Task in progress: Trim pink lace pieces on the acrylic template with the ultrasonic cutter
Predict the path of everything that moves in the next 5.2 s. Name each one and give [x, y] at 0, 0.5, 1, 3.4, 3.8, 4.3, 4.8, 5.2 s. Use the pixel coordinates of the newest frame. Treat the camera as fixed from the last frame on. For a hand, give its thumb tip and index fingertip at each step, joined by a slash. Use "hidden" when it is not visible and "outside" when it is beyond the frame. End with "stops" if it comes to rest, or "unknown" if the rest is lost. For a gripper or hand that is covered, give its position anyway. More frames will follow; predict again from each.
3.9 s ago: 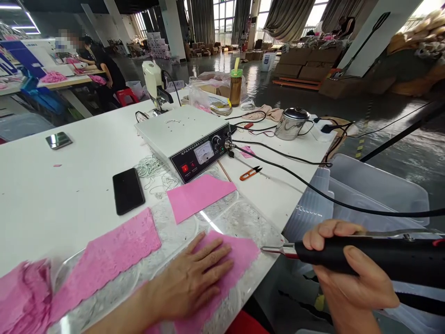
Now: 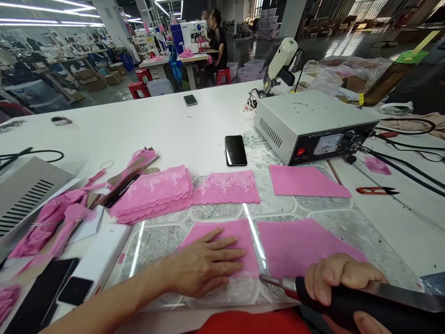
black handheld ultrasonic cutter: [372, 307] [367, 302] [371, 302] [246, 273] [192, 289] [214, 264] [194, 276] [174, 280]
left hand: [227, 285]/[244, 270] [229, 289]/[247, 263] [228, 292]/[245, 272] [160, 266]/[187, 258] [170, 262]/[189, 253] [182, 246]/[197, 238] [179, 242]/[201, 235] [182, 242]/[201, 236]
right hand: [361, 307]/[352, 288] [364, 307]/[349, 284] [362, 304]/[351, 285] [247, 278]/[245, 246] [186, 287]/[188, 261] [209, 267]/[208, 242] [190, 277]/[191, 251] [167, 278]/[165, 254]

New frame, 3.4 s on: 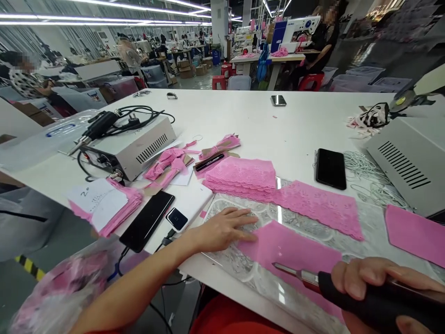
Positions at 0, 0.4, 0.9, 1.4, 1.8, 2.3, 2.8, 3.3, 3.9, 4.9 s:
black handheld ultrasonic cutter: [389, 304] [348, 280] [369, 272] [339, 268] [319, 259] [303, 250] [308, 254] [409, 246] [389, 235] [373, 237]
left hand: [231, 233]/[255, 241] [239, 235]/[259, 238] [254, 228]/[269, 229] [250, 223]/[273, 229] [253, 225]/[272, 230] [257, 228]/[273, 230] [255, 226]/[272, 230] [253, 240]/[273, 238] [261, 239]/[276, 238] [238, 246]/[251, 242]
right hand: [403, 313]/[385, 274] [336, 272]/[332, 249] [358, 270]/[353, 245] [333, 266]/[330, 242] [297, 251]/[297, 229] [285, 245]/[286, 226] [279, 245]/[284, 241] [355, 225]/[359, 215] [342, 217]/[345, 207] [330, 220]/[333, 213]

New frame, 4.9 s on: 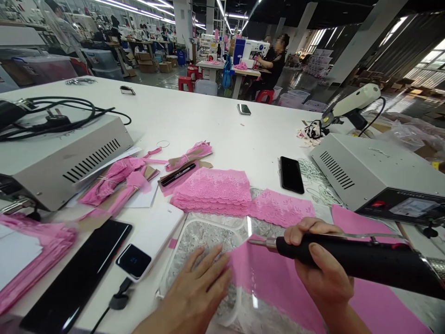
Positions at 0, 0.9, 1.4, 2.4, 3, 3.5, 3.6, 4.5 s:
black handheld ultrasonic cutter: [351, 258] [339, 261] [324, 266] [303, 272] [442, 284] [404, 271] [402, 271] outside
left hand: [218, 283]/[233, 272] [207, 292]/[226, 282] [206, 297]/[227, 284] [207, 296]/[227, 284] [218, 277]/[236, 270] [225, 277]/[241, 265] stops
right hand: [310, 241]/[313, 233] [303, 246]/[305, 239] [295, 254]/[296, 245] [270, 258]/[272, 253] [380, 256]/[382, 248] [348, 249]/[351, 240] [345, 248]/[349, 239] [387, 263]/[392, 257]

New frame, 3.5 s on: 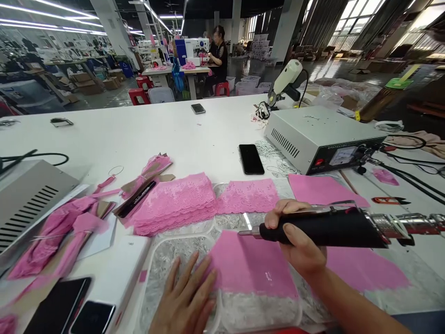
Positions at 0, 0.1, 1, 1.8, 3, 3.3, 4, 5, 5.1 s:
black handheld ultrasonic cutter: [323, 228] [323, 228] [359, 232] [403, 232] [422, 246] [428, 248] outside outside outside
right hand: [286, 223]/[286, 214] [285, 223]/[285, 214] [315, 224]/[317, 218] [353, 222]/[354, 216] [368, 236]/[367, 231] [377, 241]/[374, 234] [400, 271]/[390, 263] [407, 242]/[400, 232] [398, 231]/[394, 222]

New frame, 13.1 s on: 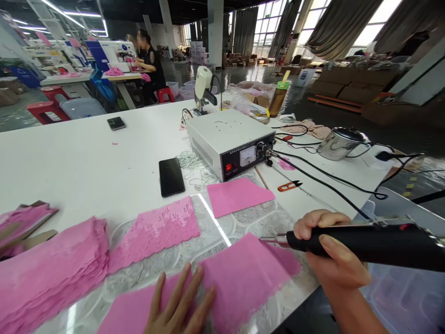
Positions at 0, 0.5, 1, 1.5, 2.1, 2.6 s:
black handheld ultrasonic cutter: [362, 244] [323, 245] [322, 243] [318, 240] [317, 240] [314, 242]
right hand: [323, 235]/[324, 228] [294, 241]/[294, 231] [296, 239]/[297, 228] [291, 239]/[292, 227] [293, 239]/[293, 226] [295, 240]/[296, 229]

